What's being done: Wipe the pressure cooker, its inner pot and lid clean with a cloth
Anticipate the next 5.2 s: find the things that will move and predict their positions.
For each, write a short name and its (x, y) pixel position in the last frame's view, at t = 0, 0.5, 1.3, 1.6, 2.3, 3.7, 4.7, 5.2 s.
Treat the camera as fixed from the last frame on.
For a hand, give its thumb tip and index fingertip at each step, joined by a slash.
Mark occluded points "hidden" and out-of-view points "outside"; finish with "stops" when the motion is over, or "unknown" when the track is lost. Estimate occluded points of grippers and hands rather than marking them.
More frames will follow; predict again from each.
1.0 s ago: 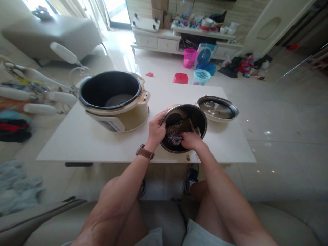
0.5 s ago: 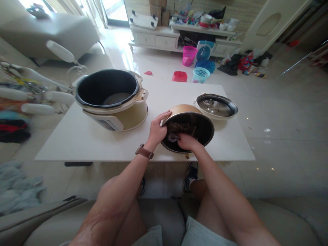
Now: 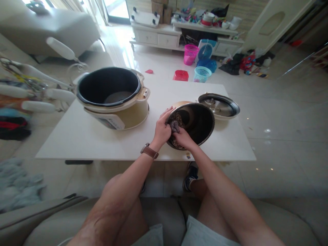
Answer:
left hand: (168, 125)/(177, 109) (167, 124)/(174, 109) (166, 126)/(168, 109) (167, 125)/(173, 109) (170, 125)/(171, 109) (172, 126)/(174, 111) (170, 125)/(173, 111) (166, 124)/(170, 110)
right hand: (173, 133)/(167, 129) (182, 141)/(178, 138) (176, 136)/(171, 135) (184, 140)/(182, 135) (178, 135)/(170, 130) (179, 138)/(172, 135) stops

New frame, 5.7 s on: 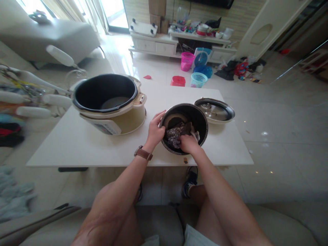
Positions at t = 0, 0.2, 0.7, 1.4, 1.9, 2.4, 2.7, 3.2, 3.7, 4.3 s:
gold inner pot with black interior: (183, 128) (184, 128) (183, 132) (180, 130) (179, 131) (183, 131) (185, 136) (183, 129) (183, 133) (183, 130)
gray-brown patterned cloth: (179, 133) (178, 134) (173, 136) (176, 136) (176, 136) (174, 137) (179, 137) (177, 135) (178, 135) (173, 131)
left hand: (164, 128)/(169, 112) (164, 130)/(167, 113) (162, 129)/(167, 113) (161, 129)/(164, 112) (160, 134)/(162, 119) (162, 132)/(166, 117) (164, 130)/(173, 116) (165, 128)/(165, 116) (161, 127)/(169, 116) (163, 129)/(165, 115)
right hand: (179, 144)/(177, 142) (179, 144)/(174, 139) (176, 146)/(170, 143) (177, 146)/(174, 144) (176, 146)/(173, 145) (176, 147)/(171, 143) (179, 148)/(174, 145) (174, 145)/(169, 142) (179, 146)/(177, 145) (172, 143)/(165, 137)

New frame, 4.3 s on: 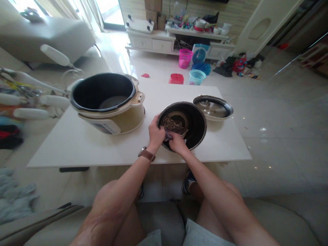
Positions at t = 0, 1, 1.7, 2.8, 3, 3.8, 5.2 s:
gray-brown patterned cloth: (172, 128) (175, 129) (177, 133) stops
left hand: (162, 127)/(164, 113) (162, 127)/(164, 113) (162, 126)/(168, 111) (162, 126)/(169, 111) (164, 127)/(164, 110) (163, 126)/(171, 111) (163, 127)/(166, 114)
right hand: (171, 140)/(165, 135) (172, 141)/(167, 134) (179, 142)/(178, 141) (179, 144)/(177, 143) (177, 144)/(174, 142) (179, 144)/(178, 144) (177, 144)/(174, 142)

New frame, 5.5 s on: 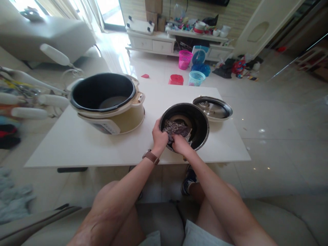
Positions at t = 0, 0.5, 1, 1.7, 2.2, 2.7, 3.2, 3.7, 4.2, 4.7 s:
gold inner pot with black interior: (184, 128) (182, 133) (175, 127) (166, 122) (170, 125) (165, 119) (174, 127) (171, 127) (172, 126) (168, 126)
gray-brown patterned cloth: (177, 131) (176, 134) (166, 132) (212, 113) (215, 114) (214, 113) (192, 110) (180, 112) (192, 110) (184, 109)
left hand: (165, 131)/(166, 118) (161, 127)/(172, 113) (155, 125)/(160, 113) (150, 125)/(148, 116) (162, 130)/(163, 120) (170, 132)/(163, 138) (165, 117)/(154, 126) (163, 115)/(153, 125) (157, 118)/(150, 128) (158, 112)/(149, 123)
right hand: (174, 143)/(169, 139) (179, 145)/(176, 144) (170, 138)/(165, 135) (220, 112)/(214, 107) (221, 113)/(217, 109) (212, 113)/(214, 113) (189, 121)/(190, 113) (180, 132)/(175, 117) (190, 115)/(190, 117) (183, 122)/(184, 110)

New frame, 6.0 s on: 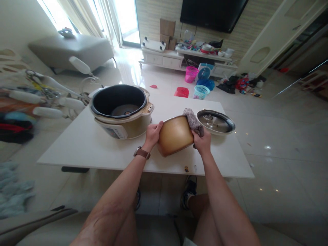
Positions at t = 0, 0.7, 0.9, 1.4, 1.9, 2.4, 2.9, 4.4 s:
gray-brown patterned cloth: (194, 122) (193, 122) (199, 125) (194, 123) (184, 122) (200, 126) (187, 121) (179, 126)
left hand: (163, 121)/(155, 133) (156, 124)/(151, 135) (156, 125)/(152, 135) (164, 122)/(155, 132) (161, 122)/(153, 134) (159, 124)/(153, 134) (163, 123)/(154, 133) (164, 125)/(155, 134)
right hand: (192, 129)/(192, 125) (191, 129)/(191, 128) (195, 127)/(194, 129) (192, 129)/(191, 128) (186, 136)/(183, 125) (196, 128)/(196, 129) (185, 138)/(183, 127) (182, 146)/(174, 133)

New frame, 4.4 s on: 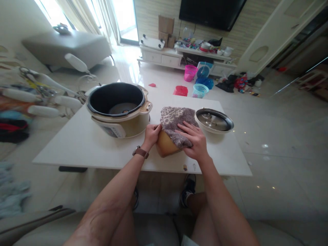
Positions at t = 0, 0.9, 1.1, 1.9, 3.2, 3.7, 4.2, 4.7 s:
gray-brown patterned cloth: (177, 124) (195, 123) (181, 121) (198, 125) (197, 124) (192, 121) (195, 122) (198, 124)
left hand: (163, 123)/(154, 133) (162, 120)/(153, 130) (162, 121)/(153, 131) (155, 122)/(149, 133) (149, 121)/(150, 131) (162, 121)/(152, 131) (159, 122)/(150, 133) (157, 124)/(152, 132)
right hand: (181, 144)/(173, 132) (193, 128)/(192, 127) (181, 141)/(174, 130) (195, 127)/(193, 129) (194, 127)/(192, 126) (190, 128)/(189, 127) unknown

